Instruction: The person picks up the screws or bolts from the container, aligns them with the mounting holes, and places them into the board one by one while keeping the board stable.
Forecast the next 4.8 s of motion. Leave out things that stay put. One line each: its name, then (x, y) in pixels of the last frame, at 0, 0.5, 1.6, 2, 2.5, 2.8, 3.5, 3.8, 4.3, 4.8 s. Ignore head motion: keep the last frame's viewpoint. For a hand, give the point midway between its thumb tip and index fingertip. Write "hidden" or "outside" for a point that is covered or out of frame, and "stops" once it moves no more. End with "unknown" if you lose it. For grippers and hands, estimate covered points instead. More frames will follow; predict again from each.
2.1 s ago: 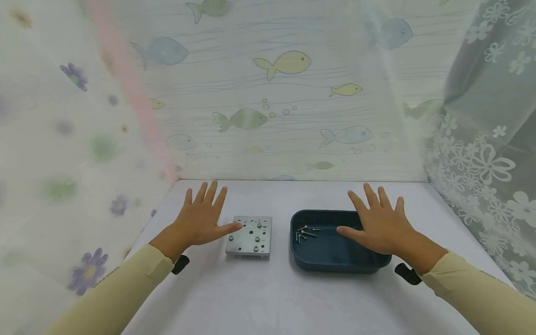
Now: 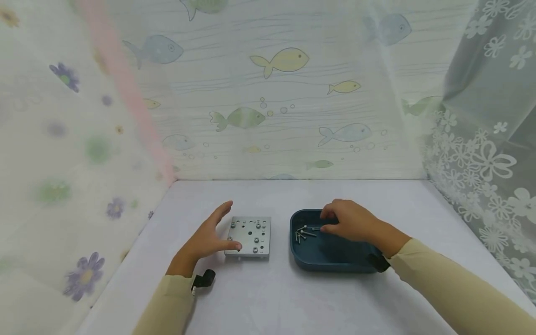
silver bolt: (309, 234) (309, 234) hidden hidden (304, 234) (304, 235) (303, 233) (303, 230) (303, 225) (300, 214)
left hand: (235, 223) (233, 225) (235, 233) (235, 235) stops
right hand: (319, 224) (310, 226) (302, 234) (301, 233) (299, 236) (299, 235) (301, 231) (300, 228) (301, 224) (296, 212)

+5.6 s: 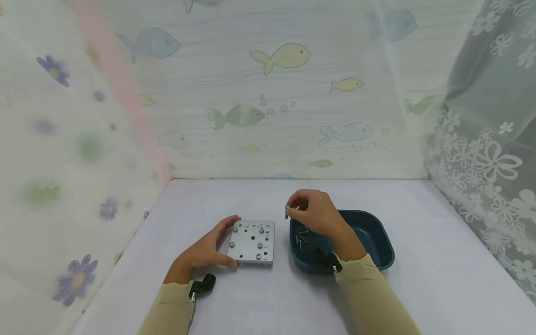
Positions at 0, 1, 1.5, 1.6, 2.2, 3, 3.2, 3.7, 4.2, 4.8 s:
silver bolt: (286, 212) (263, 224) (256, 229) (255, 230) (253, 232) (253, 236) stops
right hand: (285, 209) (260, 222) (254, 227) (253, 227) (251, 229) (250, 234) stops

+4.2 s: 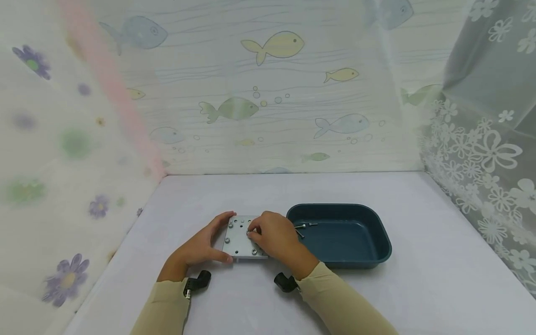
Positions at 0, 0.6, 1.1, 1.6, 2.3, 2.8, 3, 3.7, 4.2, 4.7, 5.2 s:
right hand: (246, 234) (246, 234) (246, 233) (249, 225) (273, 213) (285, 213) (290, 215) (300, 223) (302, 226) stops

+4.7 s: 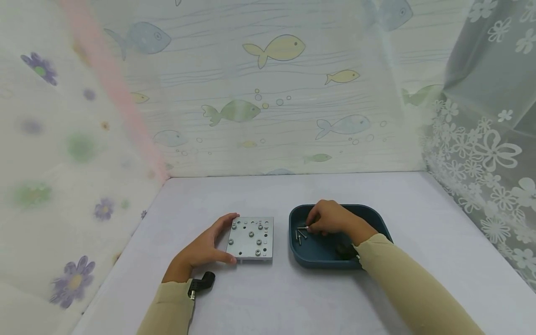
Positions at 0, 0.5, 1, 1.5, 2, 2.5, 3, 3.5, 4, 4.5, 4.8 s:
silver bolt: (303, 227) (304, 228) (304, 226) (305, 220) (300, 213) (294, 211) (284, 220) (275, 229) (269, 239) (267, 245) (267, 245)
right hand: (306, 229) (306, 229) (307, 226) (306, 218) (304, 212) (296, 211) (287, 218) (277, 227) (270, 237) (267, 242) (266, 243)

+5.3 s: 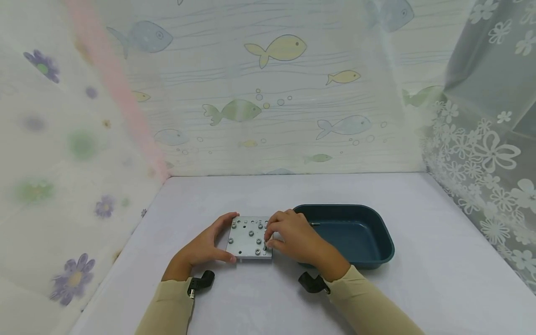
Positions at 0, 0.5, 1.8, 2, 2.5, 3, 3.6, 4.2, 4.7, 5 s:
right hand: (264, 244) (262, 247) (262, 250) (262, 250) (262, 250) (262, 245) (281, 223) (299, 213) (298, 224) (294, 231)

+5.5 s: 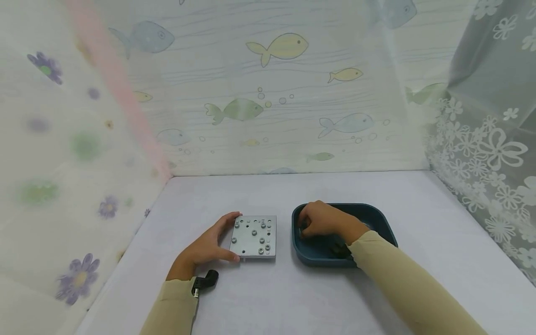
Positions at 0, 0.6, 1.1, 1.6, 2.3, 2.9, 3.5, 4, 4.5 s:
silver bolt: (300, 232) (300, 228) (300, 224) (299, 215) (293, 212) (288, 215) (271, 223) (258, 232) (248, 244)
right hand: (297, 232) (298, 223) (297, 221) (295, 214) (290, 211) (286, 214) (270, 221) (255, 230) (245, 242)

